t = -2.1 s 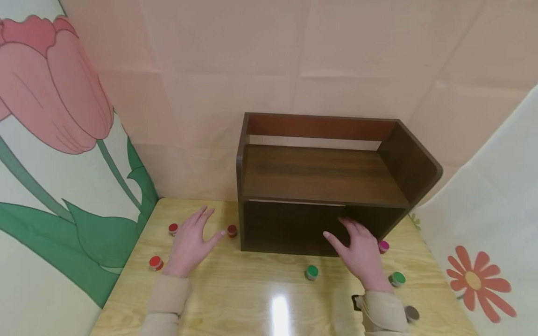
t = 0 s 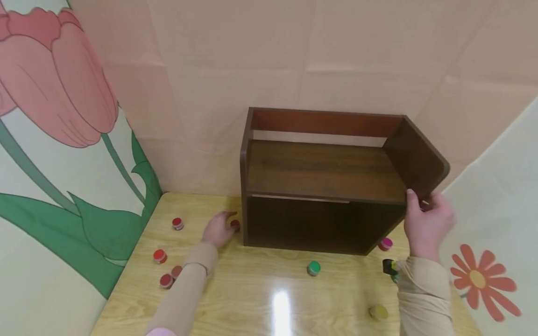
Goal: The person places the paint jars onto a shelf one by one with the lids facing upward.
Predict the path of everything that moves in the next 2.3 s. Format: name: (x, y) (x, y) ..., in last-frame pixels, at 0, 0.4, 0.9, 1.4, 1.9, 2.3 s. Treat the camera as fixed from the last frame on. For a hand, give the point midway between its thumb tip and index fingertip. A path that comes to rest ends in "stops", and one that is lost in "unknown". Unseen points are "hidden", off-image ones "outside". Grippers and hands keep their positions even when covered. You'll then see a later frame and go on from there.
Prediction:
dark red paint jar: (235, 226) (235, 225) (235, 222) (231, 210) (227, 200) (216, 187)
left hand: (251, 218) (252, 218) (252, 220) (251, 207) (247, 196) (233, 184)

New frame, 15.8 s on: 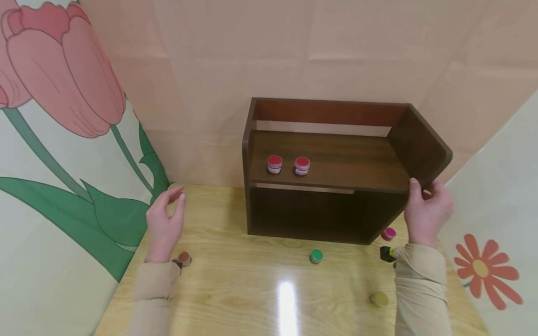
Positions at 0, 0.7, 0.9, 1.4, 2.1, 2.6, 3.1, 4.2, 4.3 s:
orange-red paint jar: (168, 243) (168, 243) (168, 243) (166, 241) (176, 219) (192, 209) (202, 201) (234, 195) (239, 196)
left hand: (196, 191) (184, 235) (184, 238) (184, 240) (195, 217) (212, 209) (222, 201) (256, 197) (260, 198)

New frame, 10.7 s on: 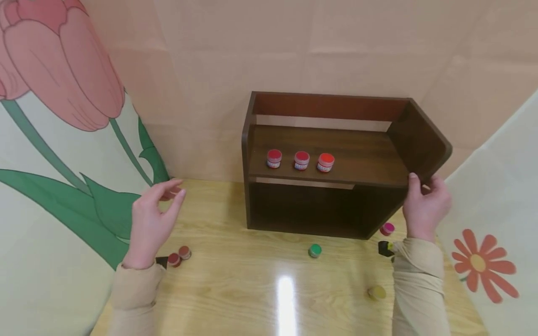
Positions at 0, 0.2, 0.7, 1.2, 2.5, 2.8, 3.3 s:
brown paint jar: (185, 252) (185, 252) (185, 252) (185, 252) (192, 240) (198, 232) (214, 225)
left hand: (197, 186) (190, 201) (189, 224) (199, 244) (212, 236) (219, 229) (233, 224)

